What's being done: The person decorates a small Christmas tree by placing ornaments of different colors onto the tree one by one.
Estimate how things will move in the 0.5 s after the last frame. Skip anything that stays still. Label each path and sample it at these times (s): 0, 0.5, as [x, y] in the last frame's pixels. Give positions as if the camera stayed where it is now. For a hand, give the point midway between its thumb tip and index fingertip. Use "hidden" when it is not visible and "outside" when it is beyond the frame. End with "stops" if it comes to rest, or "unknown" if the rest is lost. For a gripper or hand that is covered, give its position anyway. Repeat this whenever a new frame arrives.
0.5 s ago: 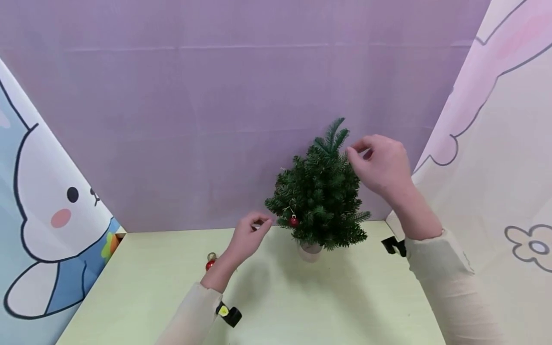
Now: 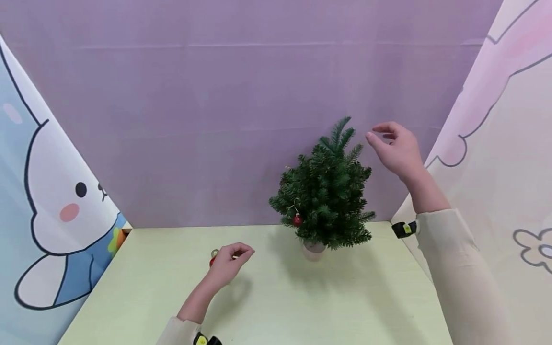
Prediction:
left hand: [251, 253] [234, 275]

